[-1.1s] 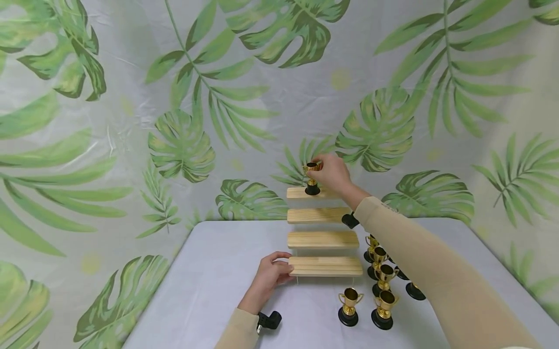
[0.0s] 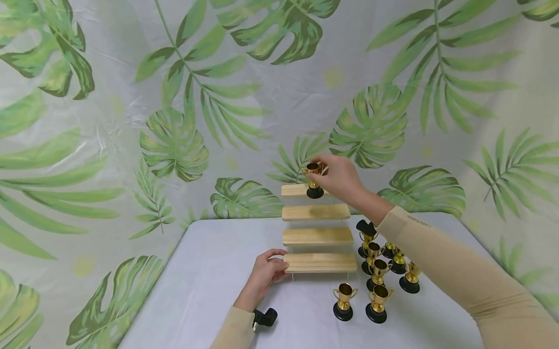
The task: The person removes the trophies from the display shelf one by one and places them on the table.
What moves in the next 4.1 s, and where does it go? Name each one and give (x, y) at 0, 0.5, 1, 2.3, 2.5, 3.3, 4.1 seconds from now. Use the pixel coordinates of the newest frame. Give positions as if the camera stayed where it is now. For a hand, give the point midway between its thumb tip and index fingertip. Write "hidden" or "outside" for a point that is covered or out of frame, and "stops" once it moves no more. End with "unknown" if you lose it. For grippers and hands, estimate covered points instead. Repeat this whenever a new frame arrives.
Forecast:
small gold trophy with black base: (314, 181) (343, 198) (367, 219) (403, 254) (402, 258) (406, 285) (407, 299)
right hand: (311, 170) (340, 187) (365, 207) (402, 241) (403, 245) (404, 273) (406, 287)

